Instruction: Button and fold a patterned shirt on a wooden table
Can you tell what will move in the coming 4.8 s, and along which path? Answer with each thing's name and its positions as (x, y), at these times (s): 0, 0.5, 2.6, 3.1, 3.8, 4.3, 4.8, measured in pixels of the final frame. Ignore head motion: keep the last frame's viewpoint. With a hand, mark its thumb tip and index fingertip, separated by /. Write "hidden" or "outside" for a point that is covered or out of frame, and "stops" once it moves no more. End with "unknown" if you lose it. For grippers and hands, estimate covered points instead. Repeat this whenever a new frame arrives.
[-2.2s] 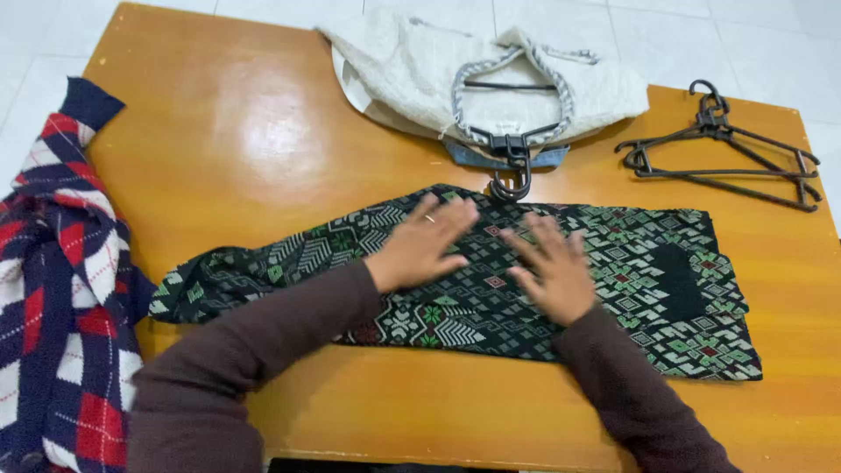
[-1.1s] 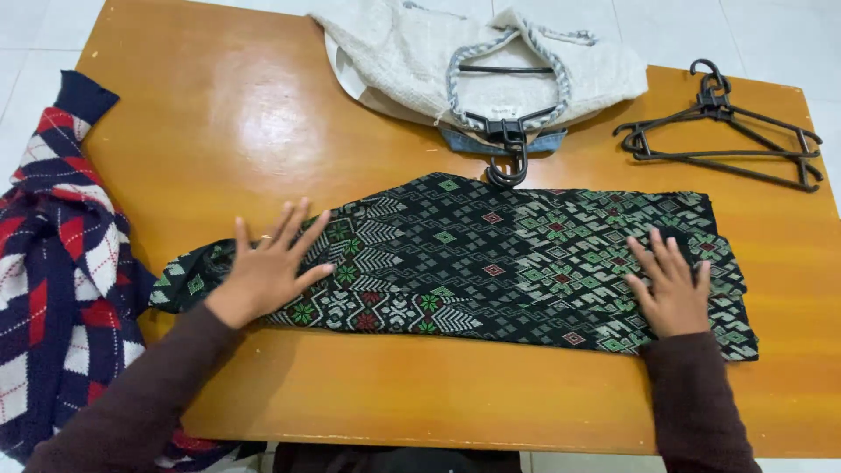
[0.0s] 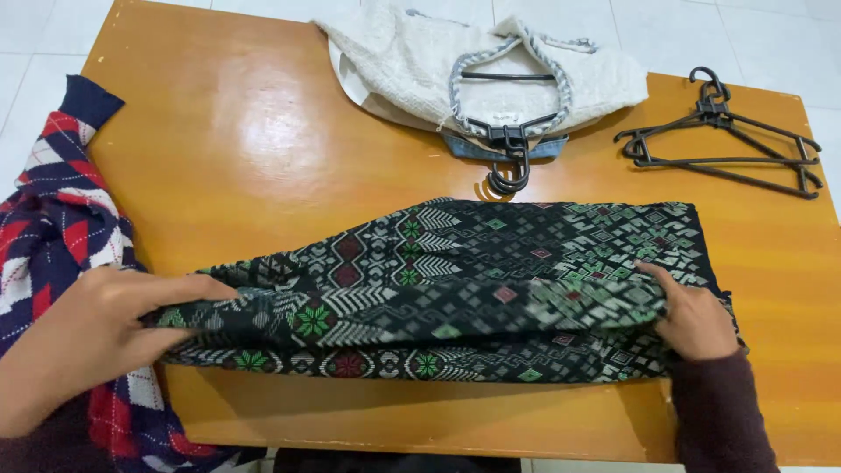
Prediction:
black and green patterned shirt: (453, 296) (452, 283) (491, 189) (474, 227) (465, 217) stops
black plastic hanger: (719, 138) (719, 138) (719, 138) (719, 138) (721, 140) (745, 129) (693, 71)
left hand: (183, 330)/(224, 292) (201, 230)/(232, 201) (153, 210)/(189, 193) (226, 263)/(227, 260) (454, 311)/(473, 286) (455, 308)/(473, 285) (448, 258)/(465, 228)
right hand: (660, 319)/(635, 261) (633, 293)/(608, 253) (816, 351)/(792, 313) (653, 344)/(630, 299) (713, 174)/(699, 168) (748, 157)/(730, 149) (662, 119)/(635, 100)

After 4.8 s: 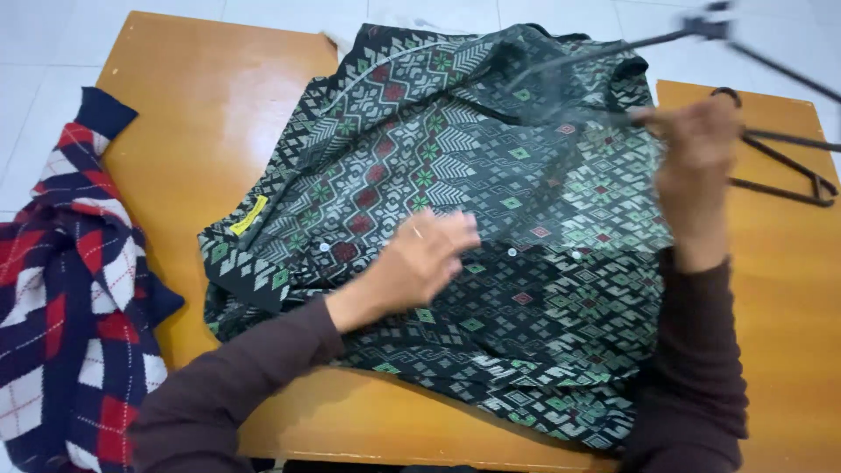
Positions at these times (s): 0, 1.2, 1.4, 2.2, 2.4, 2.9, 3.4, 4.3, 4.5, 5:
black and green patterned shirt: (480, 230) (489, 231) (496, 237) (511, 272) (515, 277) (598, 290) (476, 321) (512, 257) stops
black plastic hanger: (703, 81) (554, 265) (555, 267) (529, 276) (526, 259) hidden hidden (711, 197) (707, 204) (680, 211)
left hand: (455, 267)/(472, 238) (326, 146)/(318, 100) (383, 180)/(379, 129) (503, 262)/(558, 244) (493, 268)/(548, 245) (440, 336)/(457, 293) (253, 267)/(288, 256) (479, 181)/(472, 74) (492, 164)/(475, 113) (457, 84)/(453, 75)
right hand: (670, 128)/(643, 110) (529, 287)/(531, 252) (565, 264)/(583, 225) (574, 216)/(527, 184) (565, 211)/(527, 203) unknown

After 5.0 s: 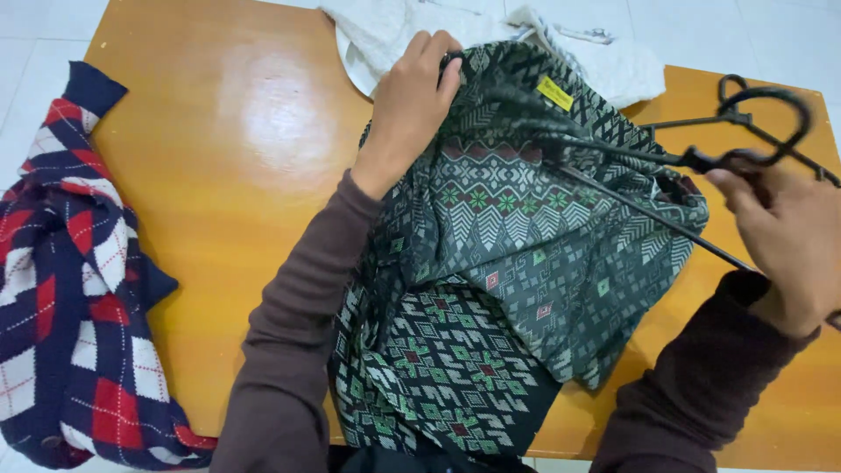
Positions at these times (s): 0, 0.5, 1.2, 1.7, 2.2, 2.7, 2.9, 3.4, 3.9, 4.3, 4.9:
black and green patterned shirt: (506, 243) (492, 255) (521, 216) (475, 200) (459, 259) (462, 258) (462, 258) (459, 256) (460, 263) stops
black plastic hanger: (690, 197) (606, 163) (736, 111) (714, 136) (588, 178) (597, 187) (604, 167) (590, 170) (596, 177) (579, 202) (559, 306)
left hand: (458, 61)/(454, 51) (540, 132)/(553, 105) (472, 131)/(447, 7) (241, 13)/outside (455, 94)/(446, 64) (434, 126)/(427, 130) (425, 137)/(424, 121) (436, 130)/(432, 113) (461, 145)/(459, 120) (490, 188)/(492, 157) (460, 217)/(475, 193)
right hand: (703, 174)/(716, 173) (628, 147)/(623, 169) (728, 111)/(714, 147) (751, 137)/(712, 150) (616, 159)/(607, 155) (632, 170)/(629, 174) (640, 148)/(633, 161) (625, 145)/(600, 145) (634, 158)/(614, 159) (614, 188)/(598, 175) (580, 186)/(577, 128)

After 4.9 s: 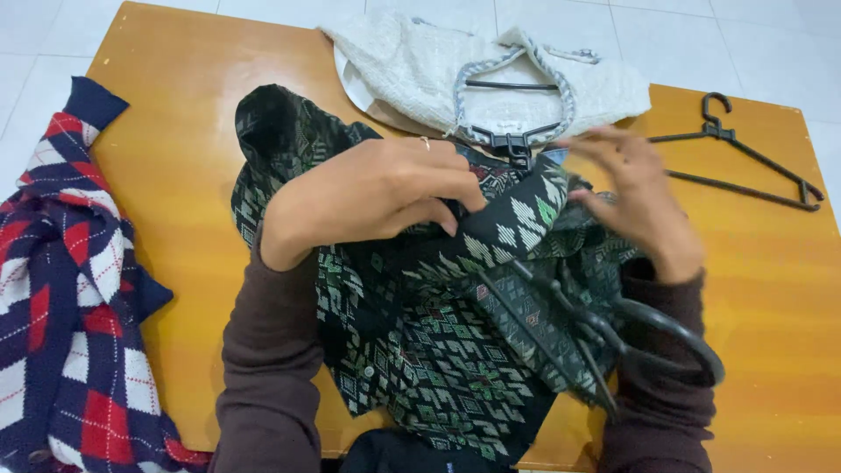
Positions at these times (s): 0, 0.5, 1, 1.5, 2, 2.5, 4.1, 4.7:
black and green patterned shirt: (453, 269) (451, 268) (453, 264) (461, 245) (480, 226) (493, 247) (497, 250) (484, 279)
black plastic hanger: (552, 309) (529, 235) (505, 172) (507, 142) (525, 97) (599, 57) (588, 49) (644, 156)
left hand: (456, 224)/(470, 201) (404, 165)/(417, 138) (392, 113)/(397, 90) (369, 90)/(376, 72) (394, 85)/(406, 76) (474, 117)/(489, 88) (391, 89)/(417, 49) (501, 178)/(559, 130)
right hand: (572, 196)/(568, 140) (556, 225)/(541, 189) (546, 233)/(545, 225) (607, 181)/(607, 153) (711, 150)/(746, 171) (568, 232)/(598, 193) unknown

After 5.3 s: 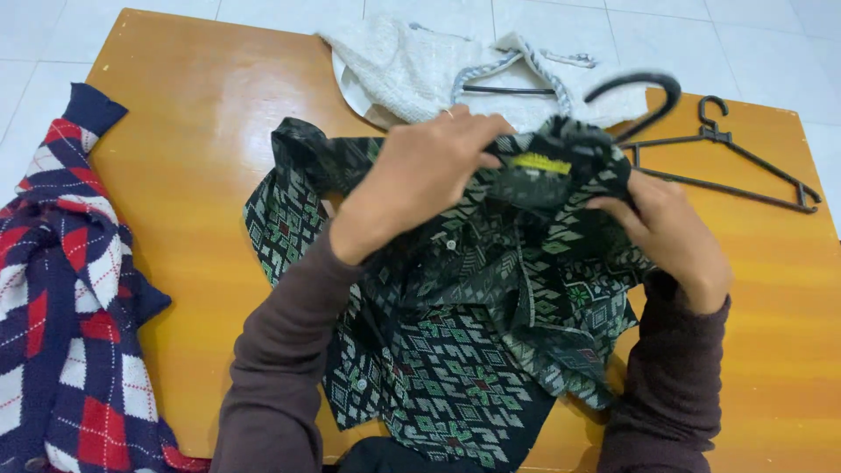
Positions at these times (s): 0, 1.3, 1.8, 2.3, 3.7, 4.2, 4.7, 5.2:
black and green patterned shirt: (473, 282) (463, 218) (475, 227) (485, 233) (468, 245) (471, 242) stops
black plastic hanger: (591, 151) (433, 85) hidden hidden (482, 60) stops
left hand: (488, 156)/(501, 129) outside unknown
right hand: (599, 204)/(596, 186) (599, 314)/(596, 302) unknown

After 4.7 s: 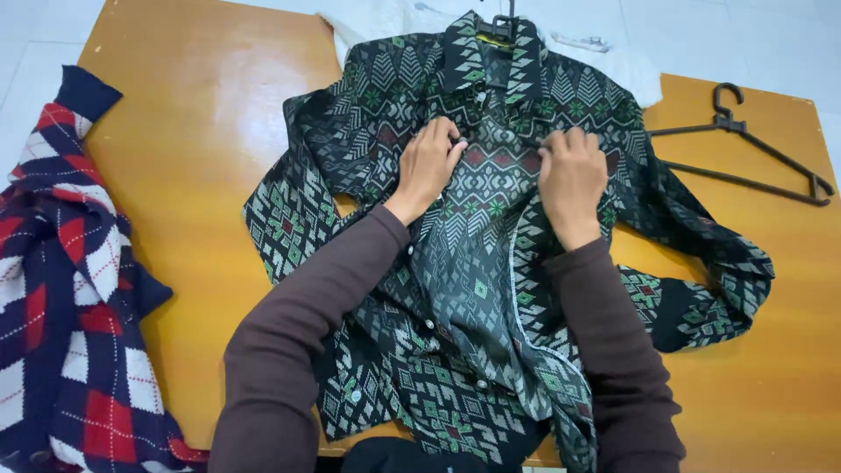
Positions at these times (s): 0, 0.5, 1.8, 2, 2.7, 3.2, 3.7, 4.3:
left hand: (463, 143)/(451, 135) (474, 148)/(469, 136) (461, 215)/(458, 198) (463, 214)/(462, 201) (494, 217)/(490, 206) (495, 215)/(491, 207) (490, 212)/(489, 202) (496, 219)/(490, 209)
right hand: (542, 152)/(548, 146) (491, 155)/(500, 146) (502, 221)/(520, 206) (499, 227)/(507, 219) (503, 220)/(515, 222) (511, 216)/(513, 219) (514, 220)/(513, 217) (501, 227)/(509, 224)

